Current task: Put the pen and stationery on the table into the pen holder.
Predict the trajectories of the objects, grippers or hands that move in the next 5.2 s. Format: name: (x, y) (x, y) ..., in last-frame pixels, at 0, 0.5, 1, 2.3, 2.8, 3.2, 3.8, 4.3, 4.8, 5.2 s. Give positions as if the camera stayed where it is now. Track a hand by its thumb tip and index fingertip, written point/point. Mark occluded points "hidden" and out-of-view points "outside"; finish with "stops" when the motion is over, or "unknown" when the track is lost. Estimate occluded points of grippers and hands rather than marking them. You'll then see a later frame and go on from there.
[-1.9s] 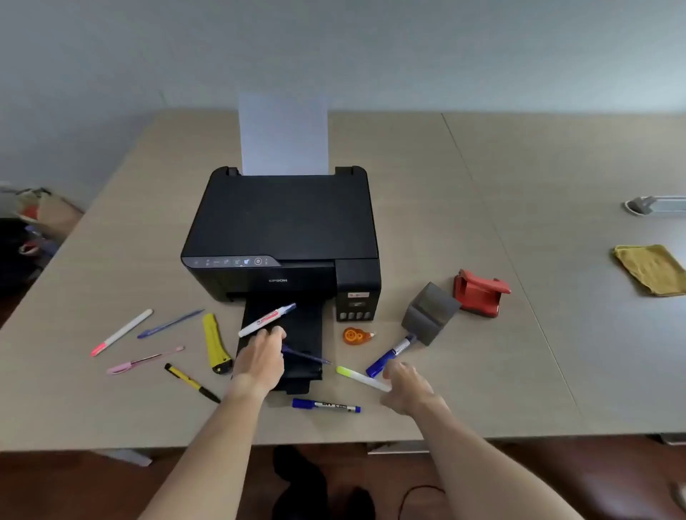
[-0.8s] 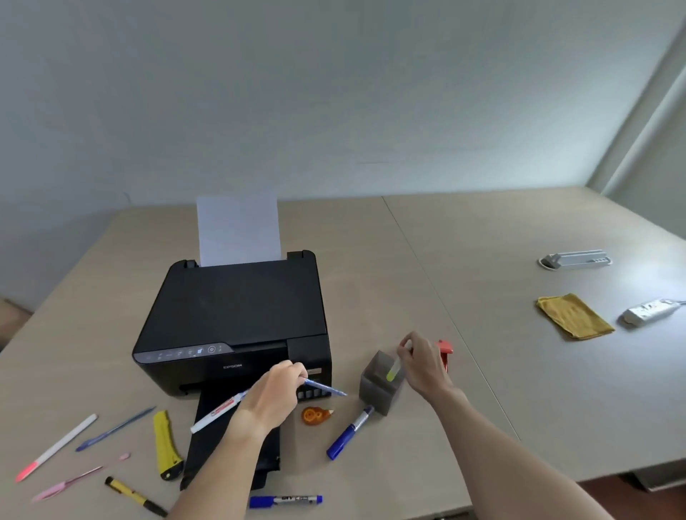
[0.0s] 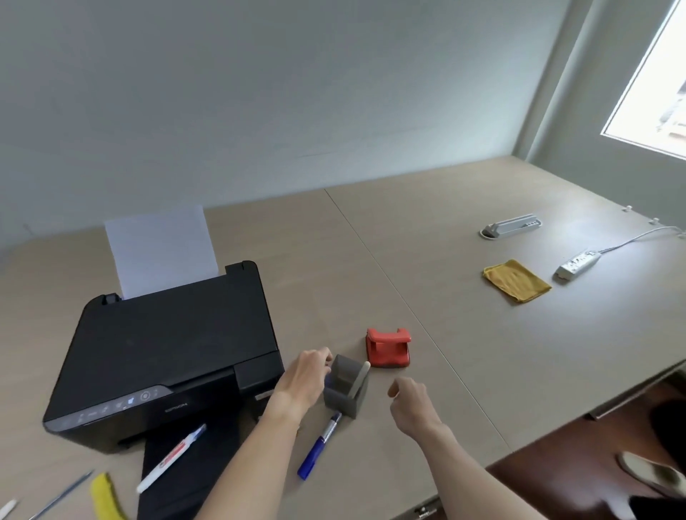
blue ballpoint pen: (324, 367) (338, 363) stops
grey marker with blue cap: (319, 446) (319, 446) (343, 461) (360, 377) stops
blue whiteboard marker with black label: outside outside outside (337, 362) (348, 373) stops
orange correction tape: (278, 438) (278, 438) (278, 438) (278, 438) (278, 438) (279, 434) (298, 415) (314, 399) (333, 392) (348, 387)
white correction pen with red label: (171, 459) (171, 459) (171, 459) (171, 459) (171, 459) (171, 459) (180, 453) (238, 450) (303, 387) (334, 372)
left hand: (327, 363)/(329, 361) (283, 458)/(287, 463) outside (340, 360)/(334, 353) (278, 408)/(283, 416) (155, 486)/(143, 474) (157, 483)/(148, 480) (211, 474)/(217, 455) (277, 375)/(287, 380) (321, 363)/(329, 358)
right hand: (406, 402)/(390, 395) (347, 455)/(333, 432) (328, 482)/(314, 469) (379, 374)/(379, 383) (346, 441)/(342, 451) (267, 463)/(250, 438) (297, 455)/(292, 428) (309, 401)/(308, 395) (345, 382)/(346, 382) (383, 410)/(372, 409)

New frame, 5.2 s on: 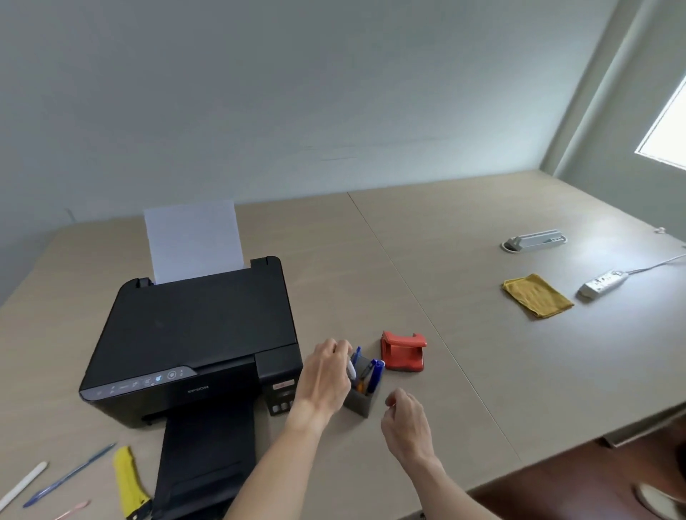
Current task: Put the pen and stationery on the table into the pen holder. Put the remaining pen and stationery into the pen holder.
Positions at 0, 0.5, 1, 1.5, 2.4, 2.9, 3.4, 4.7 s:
yellow and black pen: outside outside outside outside (158, 429) (292, 381) (344, 362) hidden
yellow utility knife: (131, 484) (131, 484) (131, 484) (124, 471) (225, 409) (368, 360) (371, 380) (371, 380)
pink pen: (66, 514) (66, 514) (66, 514) (66, 514) (66, 514) (66, 514) (66, 514) outside
left hand: (340, 358)/(348, 354) (293, 405)/(305, 395) outside outside (148, 411)/(152, 423) (293, 364)/(294, 365) (345, 343)/(341, 340) outside
right hand: (397, 410)/(386, 408) (377, 437)/(370, 438) (147, 493)/(145, 498) (126, 491)/(128, 469) (223, 426)/(219, 422) (363, 369)/(368, 370) (379, 395)/(383, 388) (79, 481)/(64, 471)

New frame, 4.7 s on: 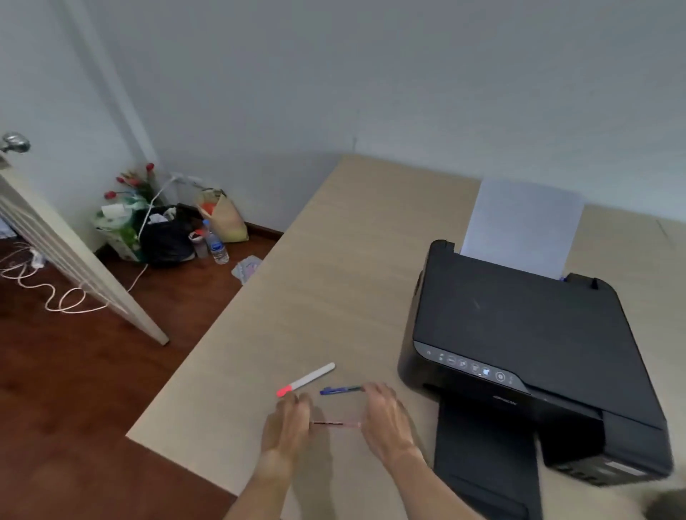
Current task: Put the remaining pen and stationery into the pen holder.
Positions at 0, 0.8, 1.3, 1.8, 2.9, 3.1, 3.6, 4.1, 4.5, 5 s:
pink pen: (324, 423) (352, 383) (539, 463) outside outside stops
blue ballpoint pen: (350, 389) (397, 399) (618, 518) outside outside stops
white highlighter with pink cap: (307, 380) (307, 380) (307, 380) (307, 380) (307, 380) (307, 380) (306, 379) (331, 391) (431, 434) outside
left hand: (309, 413)/(309, 407) (340, 378)/(341, 377) (559, 420)/(568, 417) outside (619, 509)/(626, 513) (474, 457)/(481, 460) (290, 398)/(286, 381) (311, 401)/(310, 397) (413, 433)/(420, 442) outside
right hand: (374, 411)/(361, 392) (409, 412)/(406, 414) outside outside outside outside (370, 459)/(375, 471) (397, 459)/(398, 474) (497, 500)/(494, 517) outside

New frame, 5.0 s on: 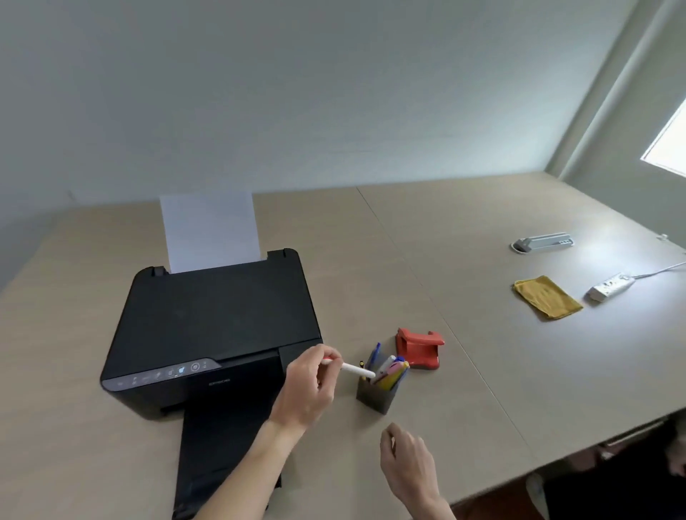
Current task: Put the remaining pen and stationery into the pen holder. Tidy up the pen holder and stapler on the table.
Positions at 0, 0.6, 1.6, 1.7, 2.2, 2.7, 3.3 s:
yellow utility knife: (392, 377) (395, 374) (380, 326) (376, 320) (348, 288) (335, 278) (335, 276)
white highlighter with pink cap: (347, 368) (394, 354) (363, 311) (359, 304) hidden hidden hidden
dark grey pen holder: (378, 389) (386, 387) (368, 342) (365, 335) (339, 306) (326, 295) (326, 293)
red hole punch (stapler): (419, 348) (419, 348) (412, 337) (406, 332) (383, 312) (359, 293) (357, 295)
left hand: (338, 360)/(341, 367) (390, 368)/(392, 353) (377, 335)/(370, 315) (371, 327)/(367, 307) (347, 303)/(339, 278) (334, 292)/(325, 267) (331, 291)/(322, 267)
right hand: (386, 435)/(390, 450) (440, 406)/(443, 418) (411, 333)/(409, 330) (406, 329)/(405, 323) (380, 307)/(380, 301) (355, 288)/(356, 280) (355, 301)/(352, 283)

